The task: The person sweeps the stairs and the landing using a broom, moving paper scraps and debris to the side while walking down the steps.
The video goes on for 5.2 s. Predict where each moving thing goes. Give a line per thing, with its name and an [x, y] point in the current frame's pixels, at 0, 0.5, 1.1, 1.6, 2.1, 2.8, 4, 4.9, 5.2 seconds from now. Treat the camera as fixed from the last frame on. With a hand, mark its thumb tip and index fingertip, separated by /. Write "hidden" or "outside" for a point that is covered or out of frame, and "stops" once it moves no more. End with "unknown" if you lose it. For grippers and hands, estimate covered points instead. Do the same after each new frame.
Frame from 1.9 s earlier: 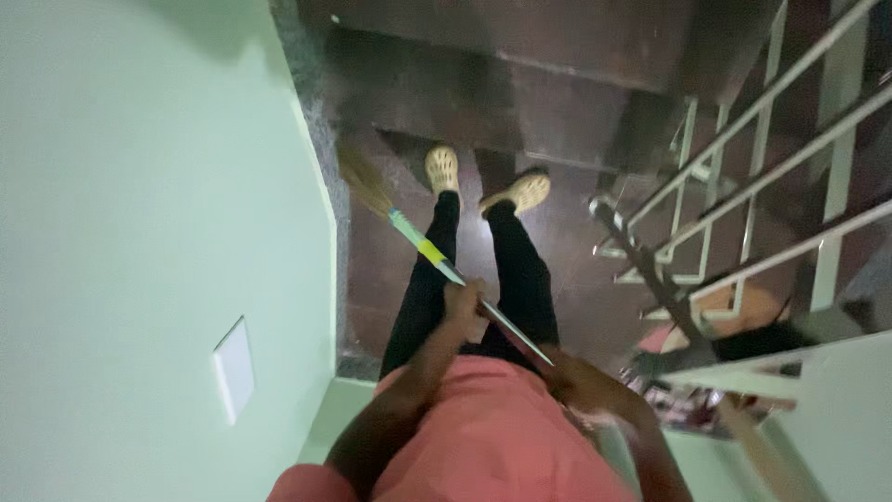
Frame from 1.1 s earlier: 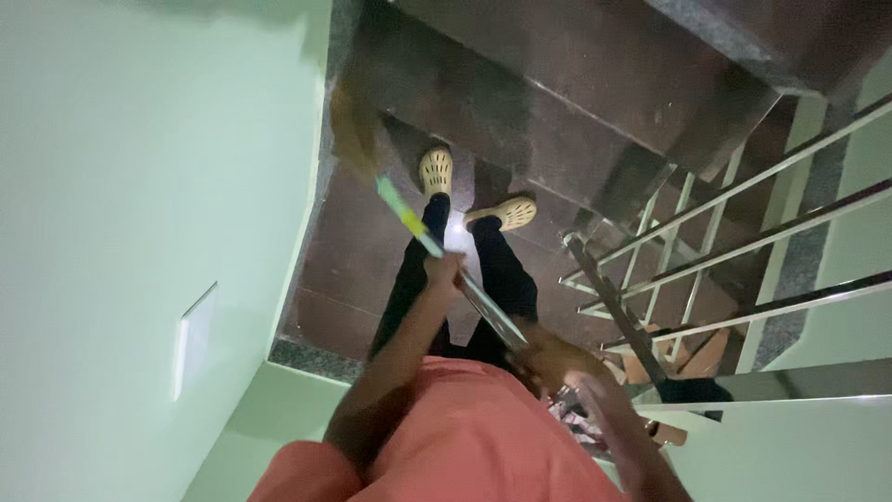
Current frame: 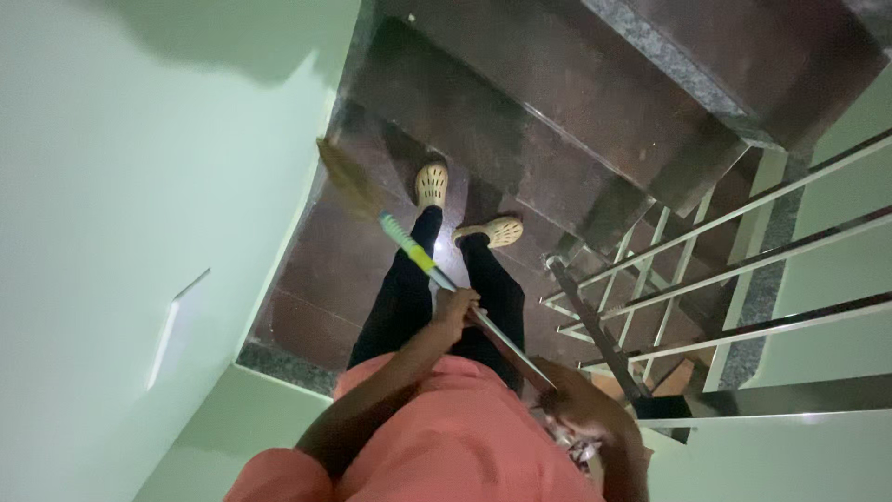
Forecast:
grass broom with green and yellow banded handle: [421, 258] [447, 164] [428, 247] [446, 238] [519, 311] [532, 344] [538, 371] [447, 366] [473, 372]
left hand: [475, 291]/[470, 291] [480, 199]/[468, 199] [468, 282]/[467, 284] [469, 269]/[469, 269] [515, 339]/[510, 334] [529, 394]/[521, 371] [530, 358]/[529, 361] [455, 353]/[452, 353] [466, 383]/[464, 383]
right hand: [539, 389]/[522, 363] [487, 310]/[492, 281] [523, 394]/[515, 359] [497, 371]/[496, 344] [513, 438]/[519, 416] [537, 501]/[535, 468] outside/[557, 484] [461, 501]/[466, 478] outside/[455, 487]

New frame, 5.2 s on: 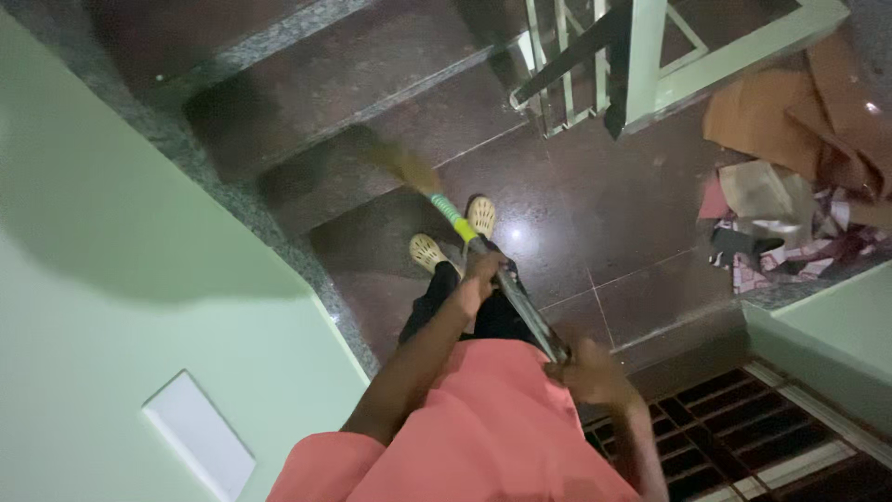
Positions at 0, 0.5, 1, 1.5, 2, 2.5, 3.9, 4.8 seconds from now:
grass broom with green and yellow banded handle: [464, 230] [520, 154] [452, 221] [418, 212] [365, 281] [326, 250] [329, 244] [324, 234]
left hand: [505, 256]/[503, 259] [532, 204]/[524, 203] [486, 253]/[485, 258] [460, 235]/[448, 235] [417, 285]/[419, 287] [381, 256]/[381, 258] [389, 246]/[379, 252] [380, 238]/[387, 244]
right hand: [550, 367]/[556, 343] [519, 281]/[514, 293] [539, 323]/[534, 313] [502, 306]/[513, 313] [466, 329]/[462, 324] [406, 305]/[400, 288] [433, 313]/[432, 300] [403, 304]/[405, 289]

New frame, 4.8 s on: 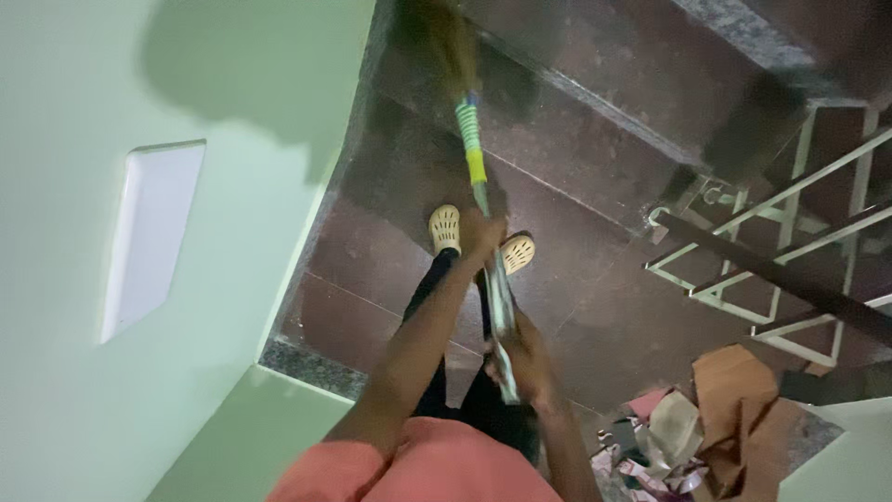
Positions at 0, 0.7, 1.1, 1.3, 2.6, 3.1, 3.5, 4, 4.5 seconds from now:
grass broom with green and yellow banded handle: [475, 166] [455, 253] [445, 174] [469, 206] [551, 343] [493, 298] [484, 296] [429, 237] [420, 306]
left hand: [503, 222]/[497, 230] [508, 305]/[472, 291] [457, 242]/[434, 230] [482, 266]/[465, 258] [572, 337]/[568, 336] [573, 300]/[570, 305] [555, 317]/[531, 312] [486, 265]/[480, 263] [498, 305]/[496, 311]
right hand: [502, 333]/[503, 311] [556, 422]/[542, 402] [459, 334]/[461, 309] [490, 357]/[495, 324] outside [647, 456]/[653, 420] [612, 453]/[611, 399] [485, 343]/[478, 301] [543, 368]/[521, 329]

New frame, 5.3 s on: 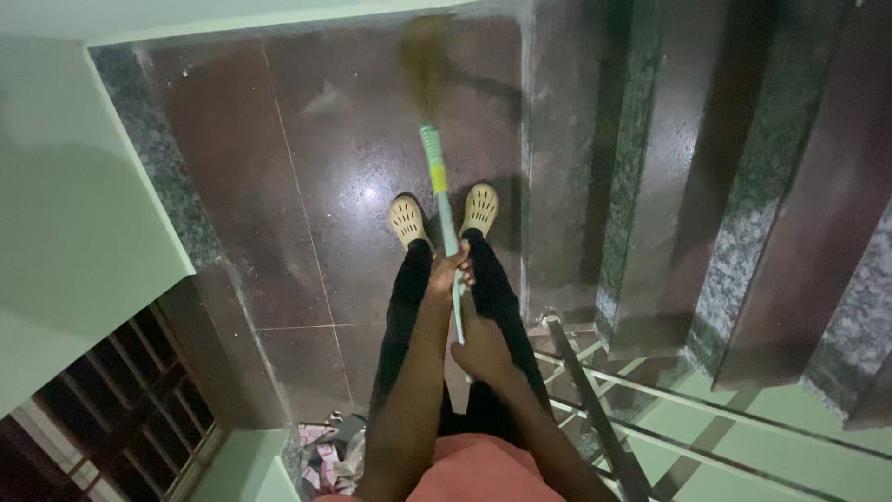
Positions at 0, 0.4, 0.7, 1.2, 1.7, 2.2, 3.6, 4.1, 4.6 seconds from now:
grass broom with green and yellow banded handle: [439, 179] [468, 172] [500, 166] [384, 203] [493, 168] [495, 170] [511, 170] [386, 213] [381, 194]
left hand: [466, 246]/[466, 251] [506, 265]/[504, 268] [511, 247]/[496, 236] [447, 266]/[431, 263] [525, 258]/[506, 242] [512, 255]/[495, 235] [527, 263]/[519, 267] [451, 276]/[446, 276] [460, 260]/[451, 260]
right hand: [459, 340]/[468, 285] [487, 369]/[503, 330] [476, 308]/[502, 267] [459, 348]/[452, 300] [502, 344]/[506, 311] [474, 324]/[484, 310] [503, 331]/[515, 305] [462, 360]/[460, 322] [450, 344]/[451, 327]

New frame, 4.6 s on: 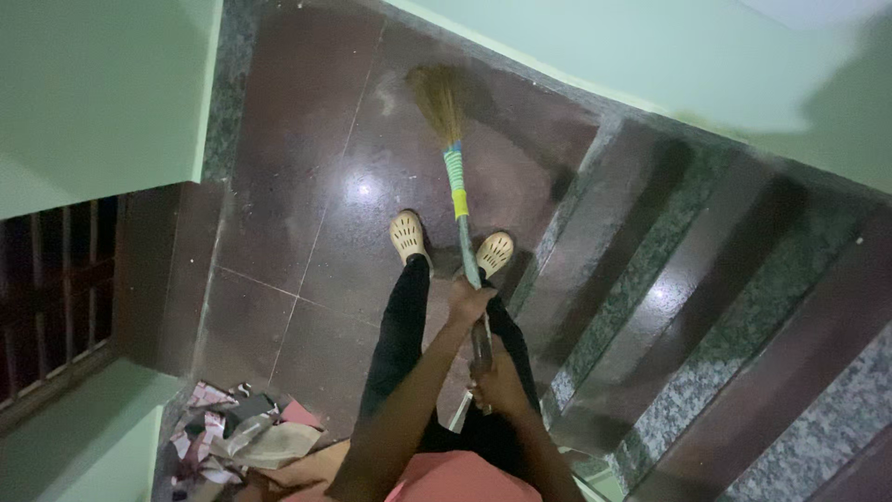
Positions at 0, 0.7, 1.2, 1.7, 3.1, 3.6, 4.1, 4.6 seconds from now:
grass broom with green and yellow banded handle: [460, 202] [465, 203] [446, 199] [384, 203] [347, 185] [352, 100] [287, 178] [264, 73]
left hand: [492, 291]/[482, 287] [502, 291]/[481, 281] [479, 284]/[467, 283] [450, 282]/[425, 282] [403, 250]/[398, 253] [426, 182]/[411, 173] [377, 211]/[378, 219] [362, 131]/[367, 137]
right hand: [475, 362]/[477, 347] [475, 359]/[484, 351] [449, 334]/[451, 336] [436, 356]/[450, 316] [398, 315]/[402, 277] [425, 240]/[421, 219] [382, 271]/[375, 233] [328, 197]/[333, 189]

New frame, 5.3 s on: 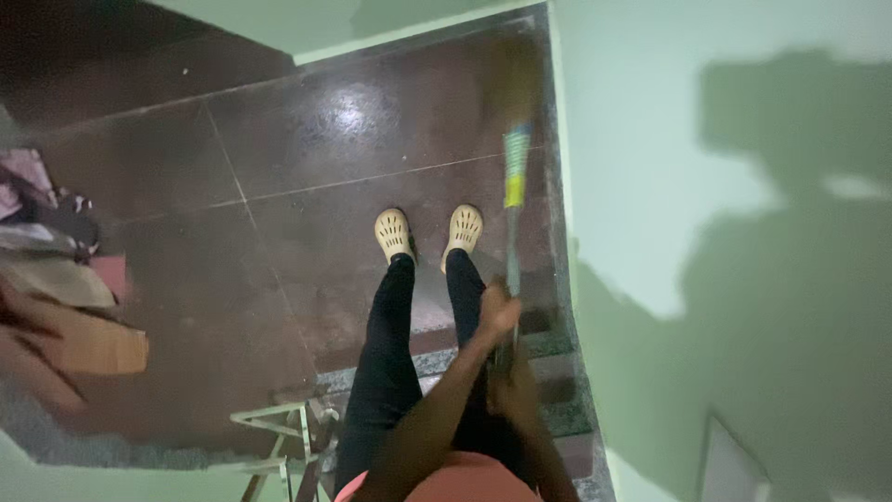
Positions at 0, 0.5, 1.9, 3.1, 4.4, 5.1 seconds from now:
grass broom with green and yellow banded handle: [514, 191] [355, 242] [187, 404] [165, 285] [183, 258] [176, 361]
left hand: [516, 301]/[506, 291] [408, 315]/[393, 316] [269, 368]/[277, 360] [304, 277]/[307, 270] [286, 286]/[290, 281] [267, 340]/[275, 344]
right hand: [492, 361]/[501, 344] [412, 371]/[415, 342] [294, 440]/[295, 424] [322, 358]/[345, 344] [299, 361]/[283, 319] [249, 393]/[230, 375]

